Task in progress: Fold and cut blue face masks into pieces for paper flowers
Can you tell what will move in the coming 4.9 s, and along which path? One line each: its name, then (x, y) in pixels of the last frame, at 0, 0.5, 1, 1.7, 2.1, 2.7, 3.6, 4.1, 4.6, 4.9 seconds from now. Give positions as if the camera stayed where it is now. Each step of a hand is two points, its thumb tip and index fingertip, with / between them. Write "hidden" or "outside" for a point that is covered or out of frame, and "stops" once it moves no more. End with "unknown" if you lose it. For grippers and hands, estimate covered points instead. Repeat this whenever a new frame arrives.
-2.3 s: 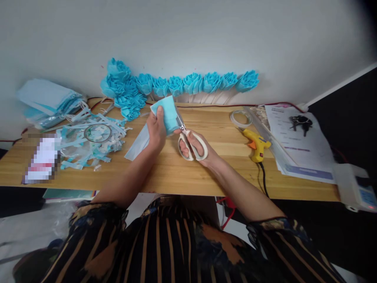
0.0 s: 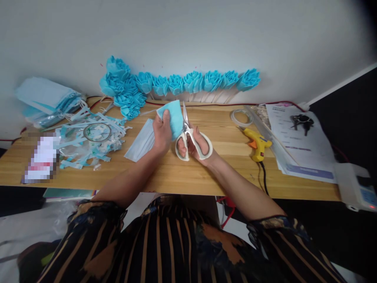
left hand: (167, 107)/(170, 117) (166, 108)/(170, 116) (165, 108)/(169, 116) (166, 108)/(169, 115) (172, 106)/(172, 113) (173, 105)/(170, 112) (180, 110)/(177, 116) stops

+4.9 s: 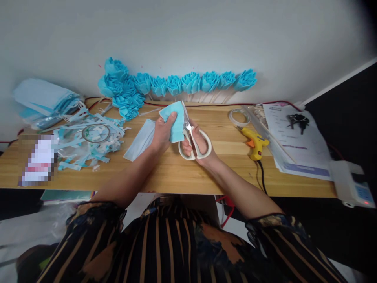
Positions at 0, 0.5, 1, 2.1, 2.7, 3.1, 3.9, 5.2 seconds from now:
white-handled scissors: (190, 130) (189, 129) (190, 130) (193, 127) (206, 116) (212, 123) stops
blue face mask piece: (174, 120) (174, 121) (172, 120) (177, 125) (176, 125) (181, 128) (194, 114) (179, 142)
left hand: (176, 109)/(174, 115) (177, 110)/(174, 115) (176, 109)/(175, 116) (183, 116)/(181, 119) (182, 115)/(181, 117) (189, 119)/(184, 121) (183, 112)/(178, 118) unknown
right hand: (195, 124)/(180, 117) (197, 119)/(178, 125) (197, 123)/(178, 120) (201, 121)/(186, 123) (204, 113)/(193, 114) (212, 120)/(214, 111) (212, 102)/(214, 109) (188, 136)/(187, 139)

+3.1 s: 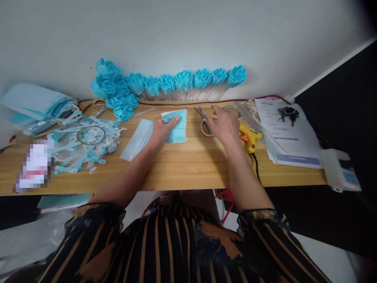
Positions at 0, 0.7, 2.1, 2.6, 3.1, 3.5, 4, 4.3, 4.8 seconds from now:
blue face mask piece: (176, 126) (187, 110) (175, 140) (175, 142) (175, 146) (174, 148) stops
black smartphone: (34, 166) (34, 166) (34, 166) (34, 166) (34, 166) (35, 166) (29, 164) (33, 156) (34, 153)
left hand: (183, 116)/(178, 118) (176, 109)/(172, 116) unknown
right hand: (205, 116)/(208, 108) (204, 98)/(206, 105) (183, 134)/(183, 136) (183, 135)/(182, 137) (182, 141)/(184, 142) stops

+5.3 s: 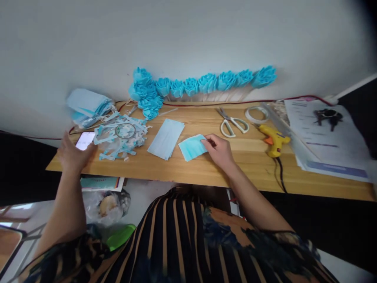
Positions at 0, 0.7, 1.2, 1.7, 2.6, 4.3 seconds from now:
white-handled scissors: (229, 121) (229, 121) (229, 121) (229, 121) (230, 120) (249, 126)
blue face mask piece: (193, 147) (205, 147) (211, 122) (206, 122) (195, 112) (202, 119)
right hand: (202, 140)/(202, 143) (214, 137)/(216, 139) (227, 110)/(227, 118) (223, 114)/(222, 121) (224, 120)/(221, 119) (212, 116)/(213, 124)

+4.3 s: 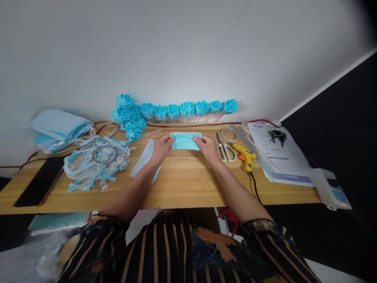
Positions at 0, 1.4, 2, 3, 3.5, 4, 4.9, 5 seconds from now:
blue face mask piece: (186, 141) (187, 141) (187, 140) (187, 140) (186, 141) (187, 141) (203, 134) (205, 134)
white mask layer: hidden hidden hidden hidden hidden hidden (186, 149) (191, 159)
left hand: (177, 137)/(172, 144) (178, 137)/(174, 140) (176, 131)/(173, 139) (179, 139)/(173, 130) (176, 136)/(173, 132) (177, 135)/(171, 139) (183, 143)/(175, 144) (185, 146)/(179, 146)
right hand: (193, 138)/(195, 145) (199, 136)/(199, 141) (199, 136)/(199, 139) (199, 136)/(197, 136) (199, 135)/(199, 141) (200, 135)/(202, 142) (215, 128)/(213, 132) (217, 128)/(215, 130)

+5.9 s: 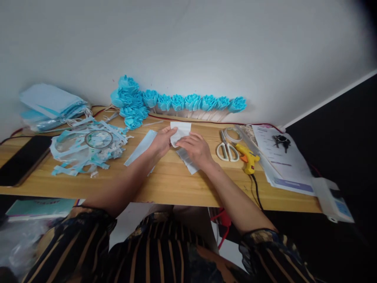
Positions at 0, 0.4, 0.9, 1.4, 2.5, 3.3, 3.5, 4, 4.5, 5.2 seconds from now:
blue face mask piece: (180, 132) (188, 137) (190, 139) (189, 138) (189, 139) (189, 140) (191, 137) (190, 134) (190, 134) (193, 141)
left hand: (181, 126)/(182, 129) (188, 134)/(190, 138) (190, 137)/(190, 141) (191, 141)/(187, 143) (189, 133)/(184, 134) (187, 136)/(186, 134) (187, 136)/(185, 138) (187, 133)/(183, 134) (188, 134)/(182, 135) (192, 140)/(188, 141)
right hand: (185, 142)/(174, 145) (190, 136)/(187, 128) (191, 135)/(189, 134) (194, 134)/(195, 137) (191, 135)/(191, 135) (192, 135)/(191, 138) (188, 137)/(190, 131) (193, 135)/(196, 122) (194, 134)/(194, 121) (191, 136)/(190, 134)

